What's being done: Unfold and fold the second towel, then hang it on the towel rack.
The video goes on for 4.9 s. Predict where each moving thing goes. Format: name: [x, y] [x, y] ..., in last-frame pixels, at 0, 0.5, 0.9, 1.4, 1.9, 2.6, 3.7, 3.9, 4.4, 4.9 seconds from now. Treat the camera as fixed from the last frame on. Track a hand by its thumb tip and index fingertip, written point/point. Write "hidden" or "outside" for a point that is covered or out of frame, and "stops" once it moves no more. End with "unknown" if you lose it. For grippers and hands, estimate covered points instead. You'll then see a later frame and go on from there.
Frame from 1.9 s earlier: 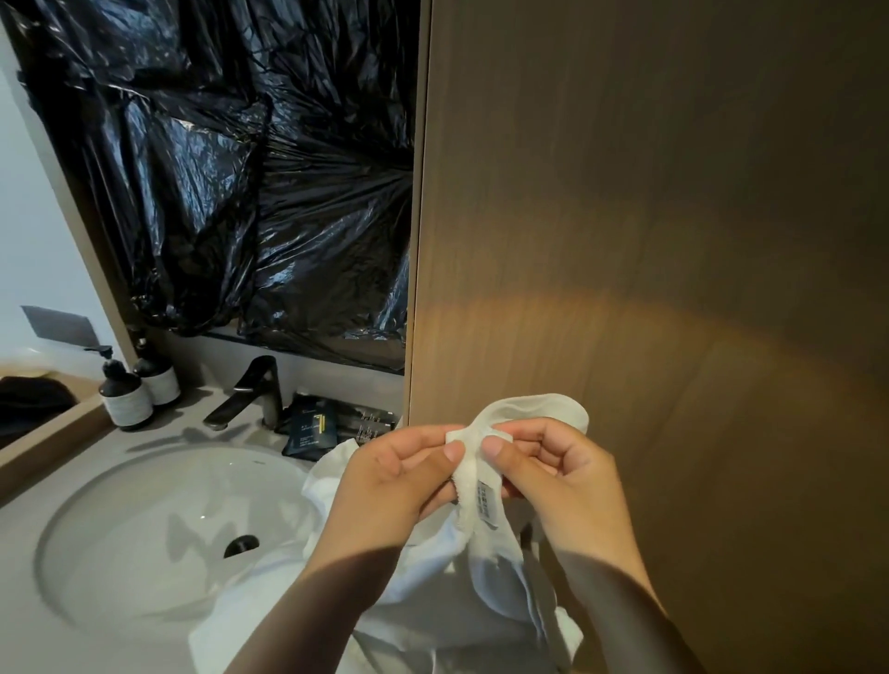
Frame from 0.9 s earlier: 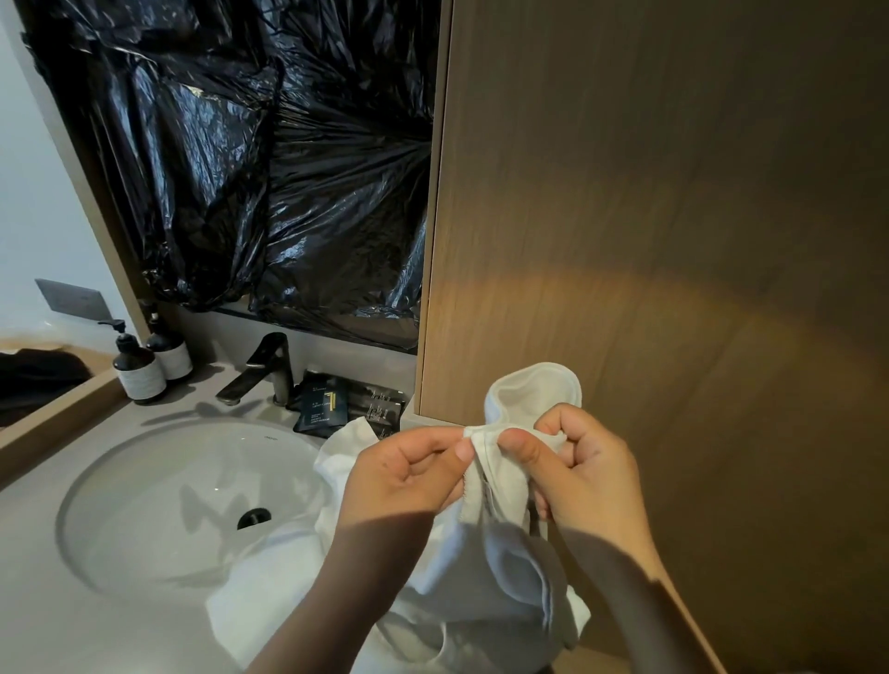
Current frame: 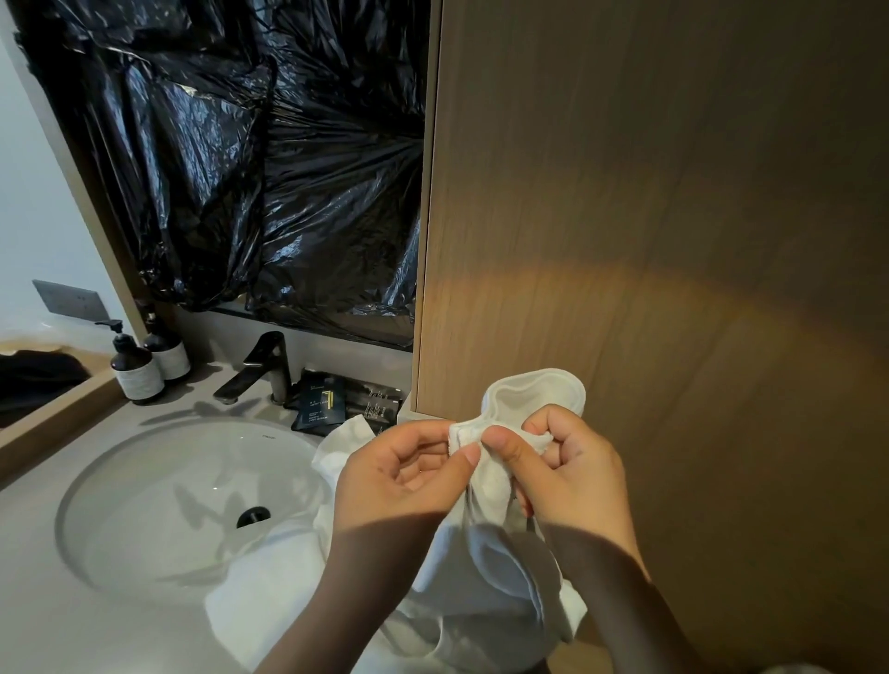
white hand towel: [486, 535] [455, 473] [486, 370] [459, 346] [445, 383] [469, 422] [472, 603] [436, 619] [362, 629] [342, 648]
left hand: [473, 452]/[472, 428] [408, 353]/[419, 338] [384, 164]/[406, 143] [349, 127]/[365, 103] [445, 201]/[456, 170] [418, 381]/[420, 369] [457, 504]/[452, 494] [380, 516]/[380, 501] [268, 631]/[269, 626] outside
right hand: [492, 434]/[519, 460] [565, 414]/[574, 427] [604, 219]/[627, 242] [594, 178]/[590, 184] [493, 216]/[476, 186] [508, 205]/[501, 235] [593, 502]/[585, 523] [569, 532]/[572, 548] [405, 556]/[403, 534] [297, 603]/[317, 553]

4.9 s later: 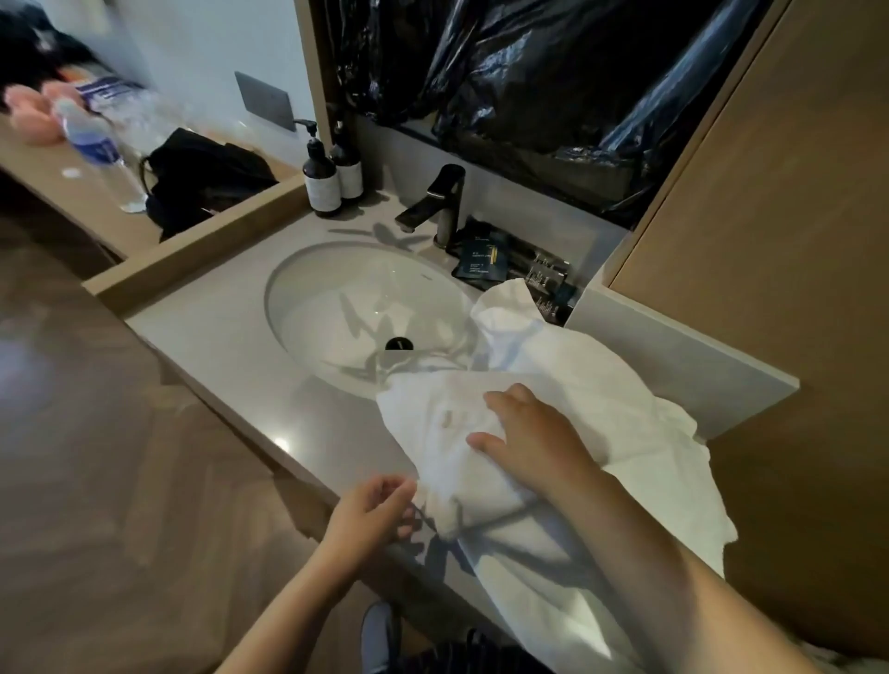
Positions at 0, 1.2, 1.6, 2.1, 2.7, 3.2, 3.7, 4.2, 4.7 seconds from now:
left hand: [413, 489]/[416, 490] [425, 501]/[430, 498] [402, 500]/[413, 486] [414, 506]/[412, 480] [380, 486]/[380, 465] [420, 480]/[414, 475] [419, 479]/[408, 489] [429, 455]/[424, 471] [431, 472]/[411, 450]
right hand: [468, 429]/[484, 394] [526, 379]/[527, 395] [522, 369]/[526, 387] [523, 367]/[527, 384] [524, 367]/[525, 383] [489, 374]/[496, 388] [476, 383]/[482, 395] [451, 370]/[450, 381] [440, 376]/[445, 389]

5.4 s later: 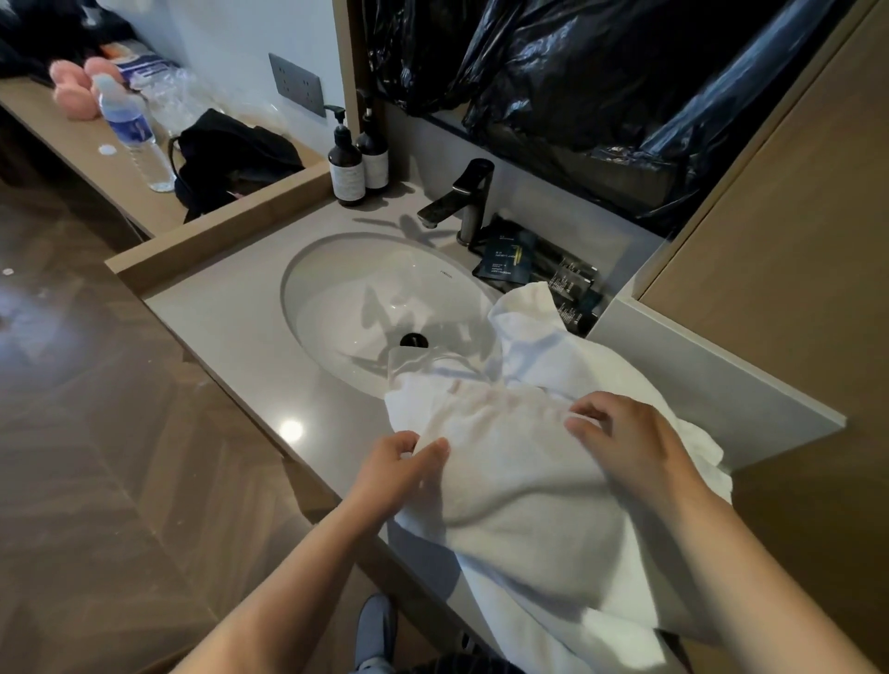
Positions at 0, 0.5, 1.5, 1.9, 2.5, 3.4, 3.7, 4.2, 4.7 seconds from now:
white hand towel: [521, 493] [521, 500] [521, 487] [527, 483] [705, 461] outside hidden hidden hidden
left hand: [444, 438]/[432, 468] [451, 411]/[443, 438] [459, 393]/[436, 412] [478, 384]/[463, 393] [638, 391]/[558, 375] outside unknown
right hand: [569, 421]/[570, 419] [572, 405]/[583, 424] [551, 376]/[573, 403] [554, 392]/[577, 407] [781, 336]/[740, 324] unknown

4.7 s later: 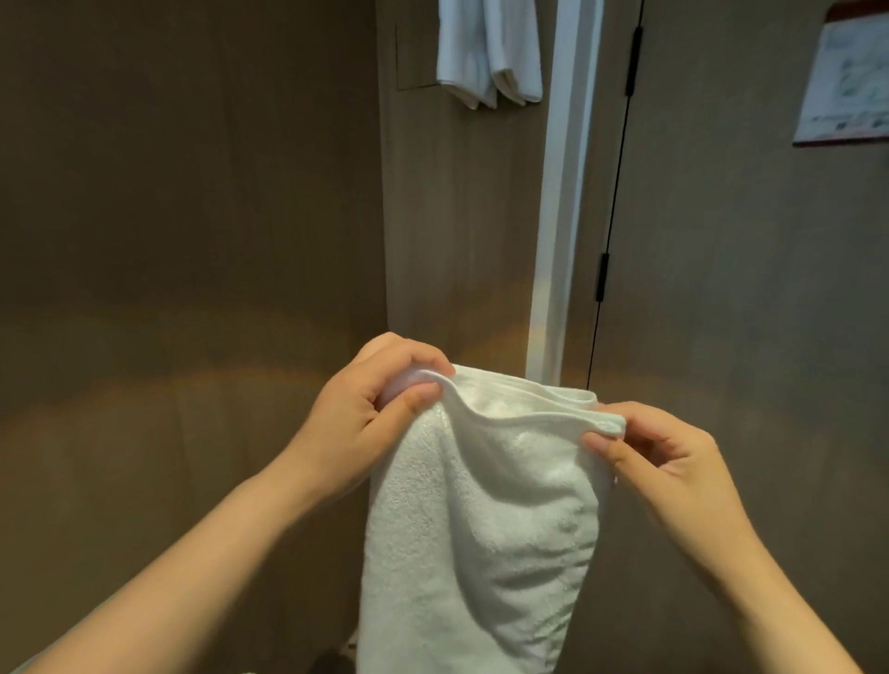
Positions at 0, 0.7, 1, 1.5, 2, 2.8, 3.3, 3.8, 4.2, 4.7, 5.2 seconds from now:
white hand towel: [479, 528] [425, 546] [399, 550] [434, 515] [454, 368] [417, 278] [451, 320] [447, 307] [441, 325] [426, 321] [463, 247]
left hand: [436, 384]/[455, 375] [358, 401]/[346, 403] [309, 412]/[281, 430] [320, 409]/[317, 429] [359, 190]/[331, 235] [341, 138]/[342, 160] [404, 248]/[402, 249] [418, 220]/[427, 235] [408, 205]/[421, 230] [393, 202]/[371, 245] [386, 100]/[362, 171]
right hand: [591, 437]/[571, 412] [538, 449]/[524, 418] [498, 406]/[491, 400] [515, 353]/[517, 322] [557, 205]/[558, 199] [493, 138]/[491, 127] [447, 192]/[441, 191] [458, 176]/[451, 170] [506, 274]/[511, 258] [501, 237]/[482, 253] [532, 137]/[523, 165]

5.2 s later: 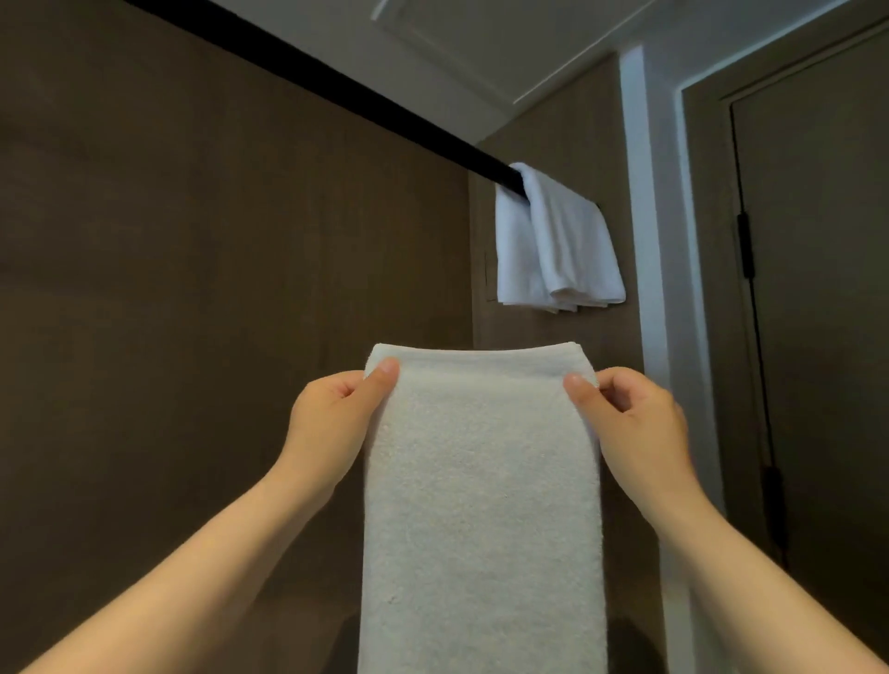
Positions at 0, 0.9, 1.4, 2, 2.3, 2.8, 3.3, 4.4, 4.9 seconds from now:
white hand towel: [483, 511] [466, 320] [464, 262] [434, 256] [413, 270] [430, 279] [439, 282] [440, 229] [454, 245]
left hand: [392, 357]/[372, 421] [392, 139]/[388, 174] [434, 39]/[412, 90] [425, 18]/[414, 70] [435, 78]/[404, 48] [430, 156]/[403, 171] [421, 121]/[416, 153] [390, 61]/[370, 58] [423, 115]/[383, 122]
right hand: [572, 372]/[569, 400] [564, 204]/[568, 203] [507, 180]/[547, 107] [485, 154]/[512, 103] [490, 135]/[476, 150] [488, 138]/[491, 159] [524, 184]/[504, 211] [498, 133]/[497, 161] [515, 189]/[508, 196]

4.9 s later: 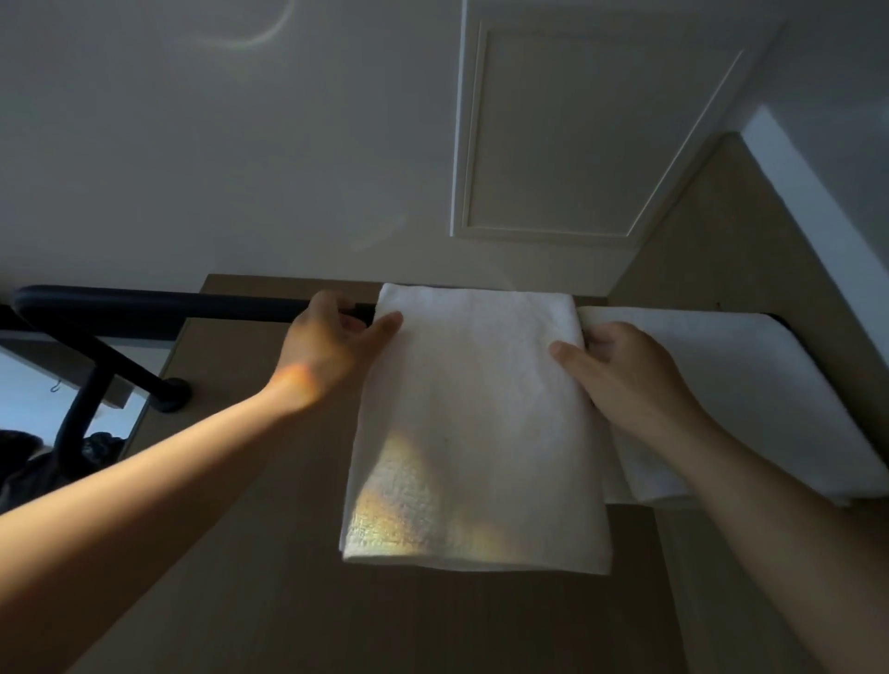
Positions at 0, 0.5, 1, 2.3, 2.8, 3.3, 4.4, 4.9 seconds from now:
white hand towel: [479, 431] [496, 380] [499, 397] [488, 390] [481, 394] [483, 395] [478, 396] [486, 394]
left hand: [395, 308]/[368, 326] [418, 287]/[392, 316] [419, 312]/[398, 355] [436, 431]/[437, 444] [417, 447]/[419, 461] [420, 457]/[410, 448] [423, 371]/[415, 389] [422, 375]/[415, 387]
right hand: [551, 342]/[565, 350] [565, 293]/[591, 325] [565, 334]/[600, 321] [566, 452]/[566, 481] [568, 478]/[553, 471] [580, 473]/[608, 453] [483, 315]/[497, 297] [511, 319]/[526, 302]

